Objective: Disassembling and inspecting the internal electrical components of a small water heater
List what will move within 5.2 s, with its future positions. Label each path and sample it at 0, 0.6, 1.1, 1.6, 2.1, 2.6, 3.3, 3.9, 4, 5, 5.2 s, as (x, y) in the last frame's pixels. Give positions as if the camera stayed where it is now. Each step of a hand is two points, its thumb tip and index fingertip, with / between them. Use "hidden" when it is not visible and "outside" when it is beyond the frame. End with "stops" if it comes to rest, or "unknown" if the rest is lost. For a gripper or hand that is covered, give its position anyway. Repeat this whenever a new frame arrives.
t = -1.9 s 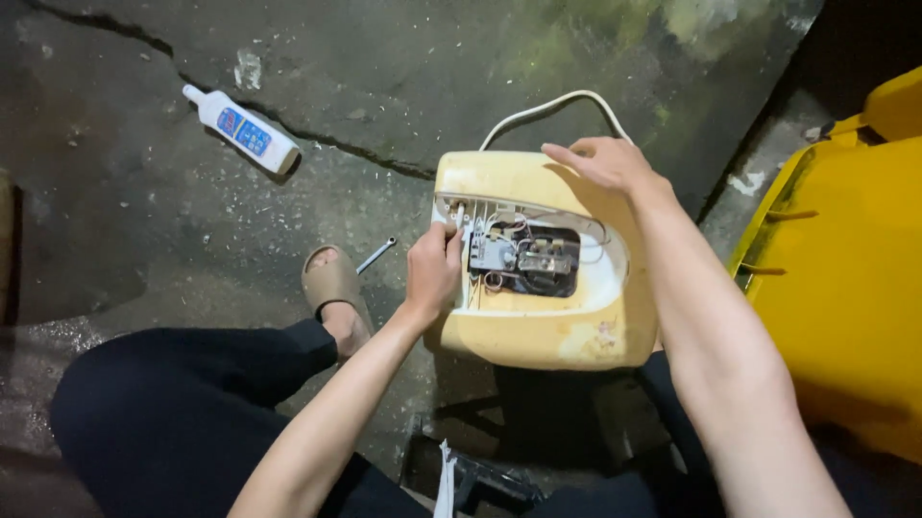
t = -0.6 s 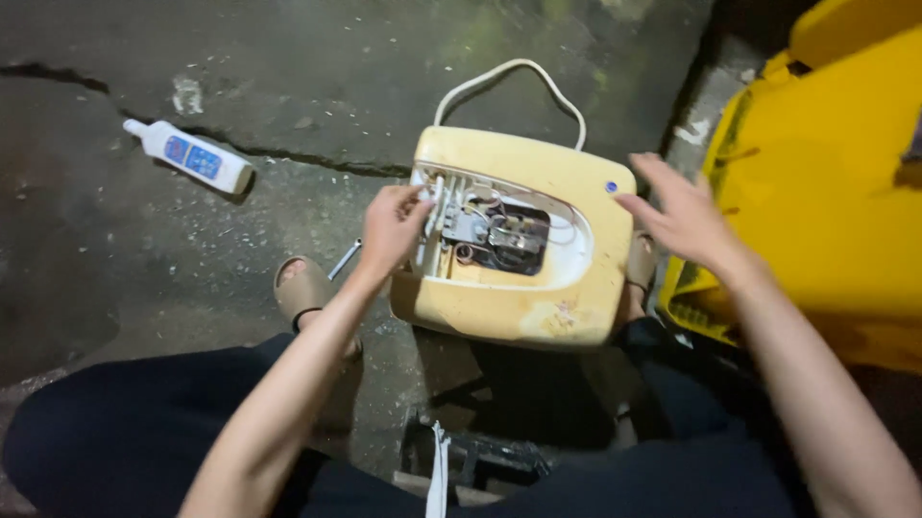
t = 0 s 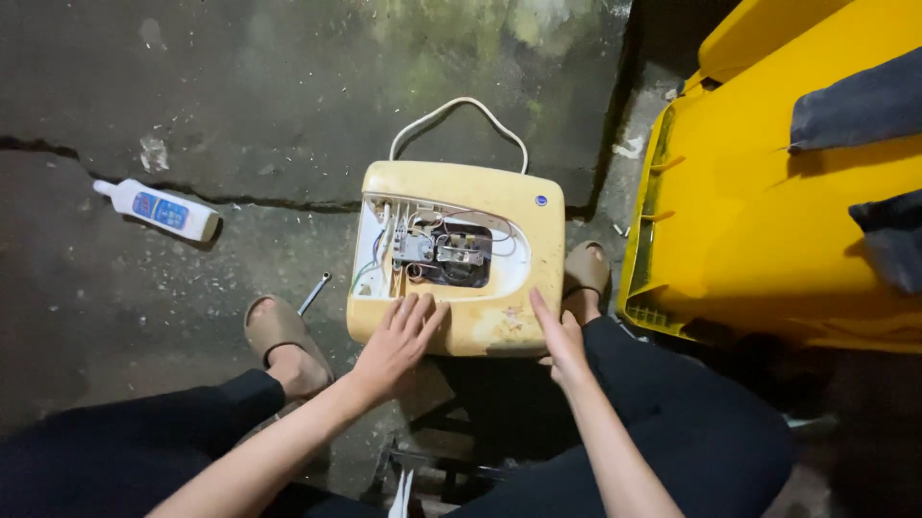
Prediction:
yellowed small water heater: (458, 258) (437, 251) (460, 261) (452, 263) (424, 250) (416, 240) (410, 259) (416, 255) (417, 257) (427, 252) (432, 257)
gray plastic cover plate: hidden (590, 354) (590, 354) (590, 354) (590, 354) (590, 354) (590, 354) (588, 352) (583, 347) (592, 330) (591, 338)
left hand: (424, 326)/(441, 302) (394, 353)/(408, 294) (420, 326)/(431, 305) (408, 364)/(428, 304) (405, 378)/(419, 306) (417, 344)/(412, 298) (425, 353)/(398, 311) (426, 356)/(398, 311) (428, 356)/(400, 312) (436, 353)/(411, 314) (437, 354)/(413, 313)
right hand: (528, 289)/(559, 312) (495, 307)/(545, 305) (497, 304)/(530, 309) (503, 296)/(532, 304) (731, 328)/(733, 324) (678, 426)/(672, 424) (683, 398)/(681, 408) (542, 414)/(541, 400) (534, 405)/(525, 395) (549, 338)/(552, 322) (546, 336)/(547, 329)

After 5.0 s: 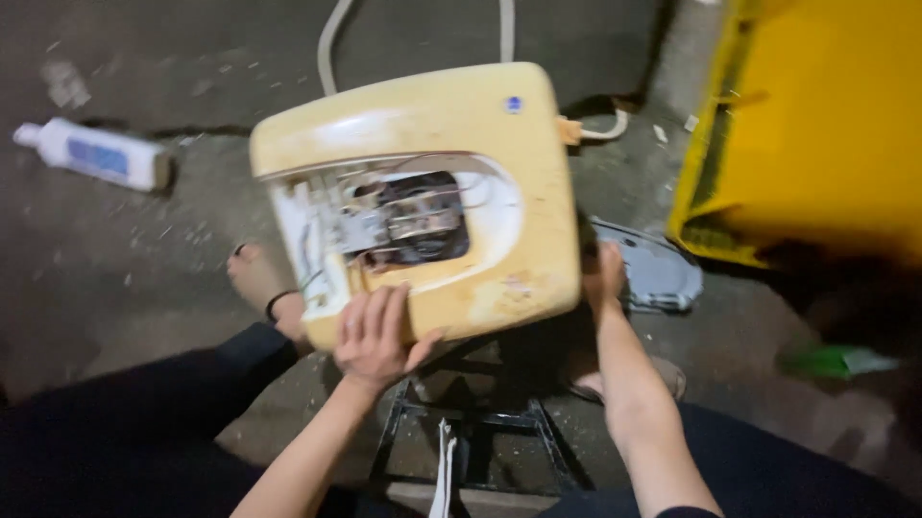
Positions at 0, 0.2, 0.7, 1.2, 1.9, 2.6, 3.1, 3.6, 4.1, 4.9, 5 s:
gray plastic cover plate: (643, 268) (641, 275) (627, 297) (607, 296) stops
yellow-green ground wire: (307, 283) (307, 283) (307, 283) (307, 283) (325, 258) (336, 259) (329, 278) (376, 294) (410, 239) (409, 294) (412, 293)
left hand: (440, 336)/(405, 288) (439, 345)/(406, 291) (410, 342)/(389, 295) (281, 265)/(308, 252) (323, 270)/(324, 263) (328, 262)/(330, 256) (327, 262)/(332, 252) (340, 246)/(351, 245) (342, 235)/(351, 236) (336, 259)/(319, 243) (334, 260)/(319, 250)
right hand: (588, 268)/(592, 250) (584, 266)/(586, 256) (623, 258)/(630, 253) (534, 294)/(539, 282) (471, 258)/(475, 243) (471, 256)/(472, 242) (474, 241)/(477, 235) (413, 368)/(417, 378) (485, 263)/(475, 265) (454, 235)/(458, 259) (459, 236)/(463, 263)

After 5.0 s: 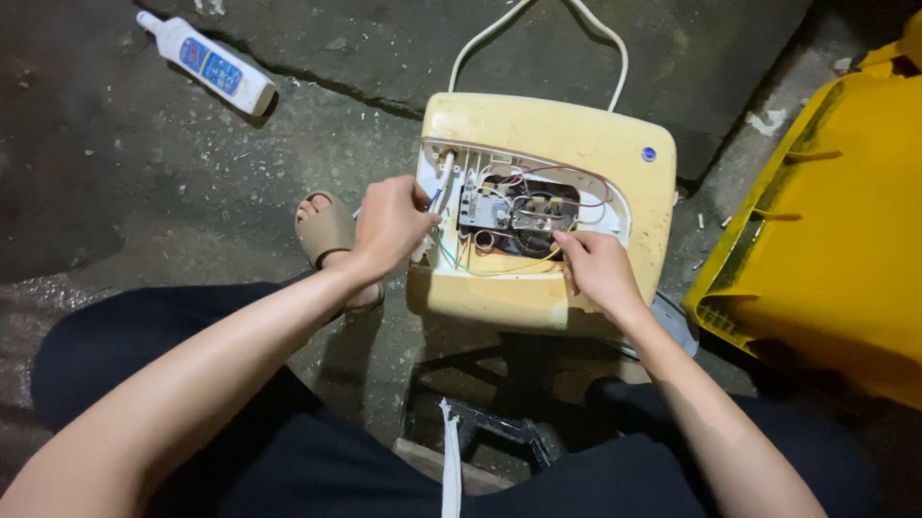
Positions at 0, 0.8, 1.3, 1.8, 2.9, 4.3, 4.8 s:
left hand: (436, 223)/(422, 210) (439, 224)/(444, 217) (447, 209)/(441, 212) (438, 199)/(436, 204) (439, 199)/(438, 208) (426, 197)/(432, 194) (523, 199)/(527, 189)
right hand: (561, 237)/(554, 261) (561, 237)/(559, 263) (558, 242)/(558, 268) (560, 240)/(560, 266) (560, 239)/(559, 264) (547, 238)/(534, 217) (518, 204)/(553, 155)

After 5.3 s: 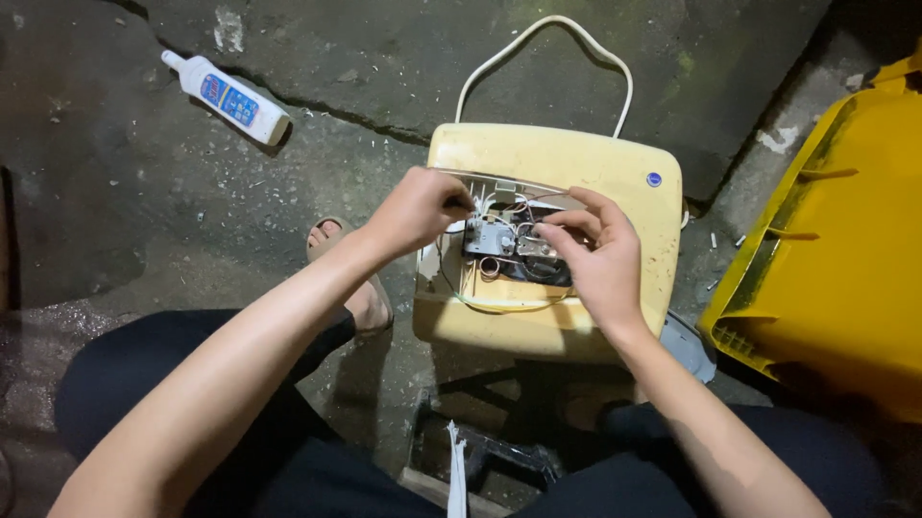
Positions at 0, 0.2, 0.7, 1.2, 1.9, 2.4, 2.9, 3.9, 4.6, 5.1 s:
gray-handled screwdriver: hidden hidden (678, 372) (678, 372) (678, 372) (665, 382) (758, 383) (501, 178) (488, 172) (492, 172)
left hand: (470, 218)/(474, 212) (466, 225)/(470, 217) (473, 226)/(474, 217) (469, 216)/(459, 201) (450, 223)/(460, 207) (415, 217)/(412, 199) (435, 114)/(436, 102) (485, 221)/(488, 210) stops
right hand: (539, 232)/(573, 189) (572, 230)/(601, 197) (656, 229)/(686, 204) (801, 257)/(824, 242) (685, 364)/(696, 376) (676, 377)/(667, 390) (731, 387)/(759, 404) (493, 198)/(508, 162) (484, 195)/(495, 159) (488, 194)/(499, 159)

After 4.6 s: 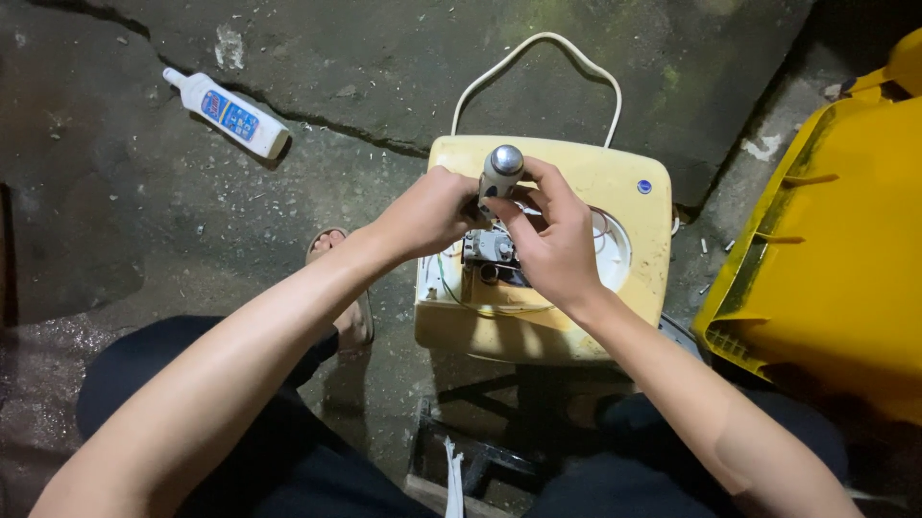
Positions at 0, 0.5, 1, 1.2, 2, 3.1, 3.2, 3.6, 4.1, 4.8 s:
gray-handled screwdriver: (498, 177) (502, 177) (499, 182) (494, 185) (487, 218) (504, 225) (500, 214) (500, 227) (504, 217) (501, 232)
left hand: (495, 223)/(492, 213) (494, 223)/(488, 213) (492, 225)/(487, 216) (497, 225)/(494, 218) (470, 233)/(529, 188) (517, 226)/(518, 197) (516, 221)/(503, 182) (506, 226)/(497, 203) (513, 226)/(508, 184) (507, 223)/(519, 207)
right hand: (491, 200)/(502, 166) (494, 199)/(506, 166) (492, 204)/(503, 168) (487, 206)/(498, 172) (478, 238)/(490, 173) (496, 234)/(491, 229) (488, 237)/(486, 223) (491, 239)/(490, 232) (496, 241)/(496, 238) (493, 238)/(488, 225)

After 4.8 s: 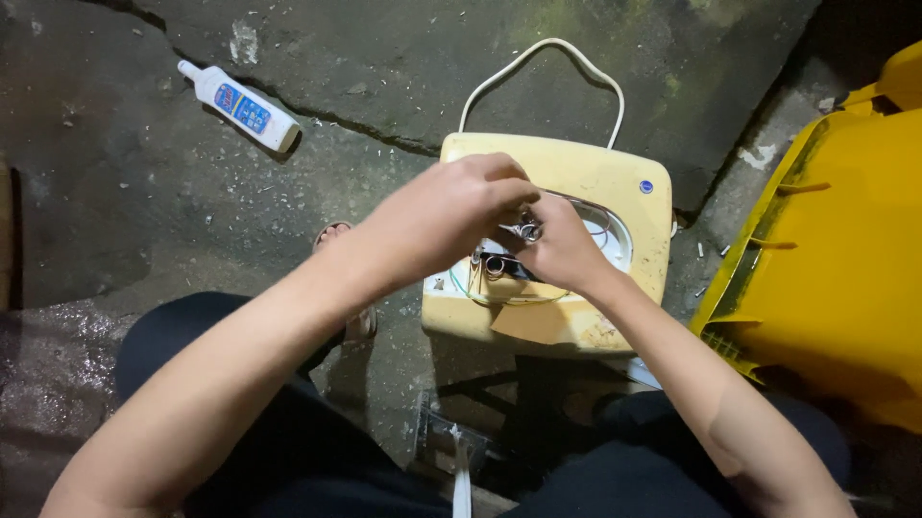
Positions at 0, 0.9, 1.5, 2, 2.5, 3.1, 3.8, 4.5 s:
right hand: (499, 232)/(495, 219) (494, 228)/(502, 230) (491, 232)/(503, 232) (498, 229)/(505, 231) (482, 224)/(498, 216) (497, 227)/(508, 226) (501, 227)/(498, 217) (497, 224)/(495, 199)

